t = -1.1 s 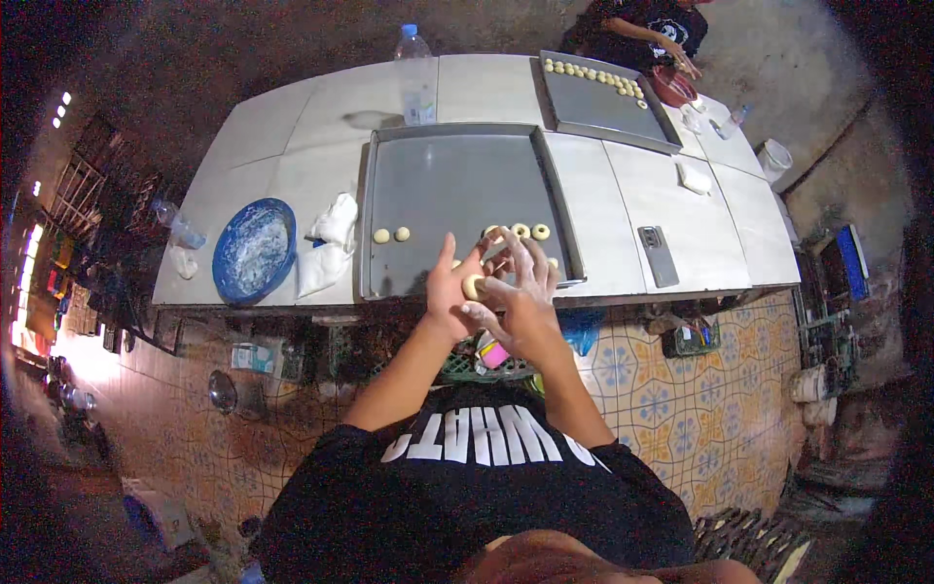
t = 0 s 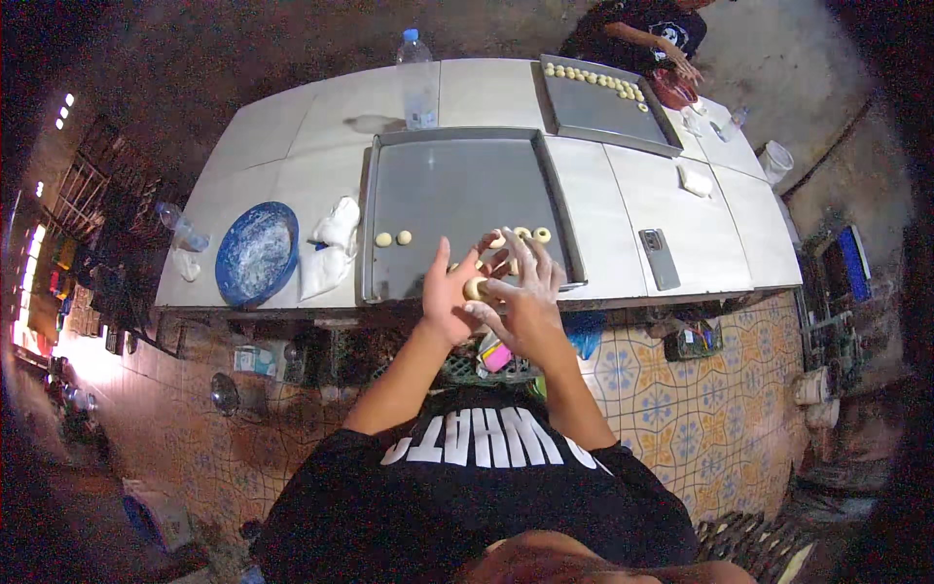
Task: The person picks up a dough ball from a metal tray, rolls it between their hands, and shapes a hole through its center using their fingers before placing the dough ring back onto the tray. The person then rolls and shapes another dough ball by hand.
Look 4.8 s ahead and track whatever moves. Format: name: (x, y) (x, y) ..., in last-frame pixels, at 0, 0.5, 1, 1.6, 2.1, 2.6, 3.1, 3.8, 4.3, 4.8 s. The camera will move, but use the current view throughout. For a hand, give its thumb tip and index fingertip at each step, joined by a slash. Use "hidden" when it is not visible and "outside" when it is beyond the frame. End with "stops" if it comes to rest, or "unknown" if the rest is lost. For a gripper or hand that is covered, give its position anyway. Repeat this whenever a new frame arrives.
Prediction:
small pale dough piece: (474, 289) (473, 282) (472, 288) (454, 292) (457, 292) (454, 298) (452, 289) (453, 278) stops
left hand: (440, 235)/(495, 234) (438, 238)/(494, 235) (437, 243)/(492, 240) (432, 253)/(482, 249) (433, 247)/(490, 246) (424, 247)/(478, 242) (423, 248)/(476, 240) (419, 240)/(468, 229) stops
right hand: (466, 315)/(480, 290) (464, 314)/(477, 293) (465, 311)/(480, 294) (456, 318)/(467, 300) (463, 314)/(470, 300) (455, 320)/(464, 303) (453, 317)/(460, 300) (452, 308)/(458, 288) (455, 305)/(457, 291) (458, 296)/(456, 269)

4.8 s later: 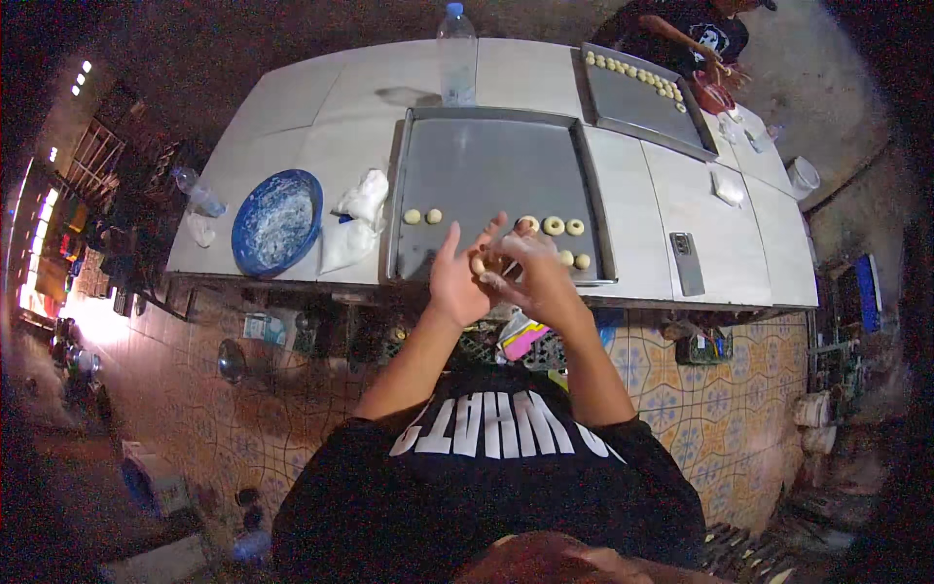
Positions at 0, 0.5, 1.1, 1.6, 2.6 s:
small pale dough piece: (480, 264) (496, 256) (480, 271) (496, 281) (501, 301)
left hand: (453, 222)/(507, 215) (460, 224)/(507, 222) (449, 213)/(500, 210) (472, 218)/(523, 219) (486, 240)/(531, 248)
right hand: (491, 284)/(491, 255) (489, 276)/(497, 248) (484, 294)/(491, 268) (495, 300)/(500, 283) (497, 320)/(507, 304)

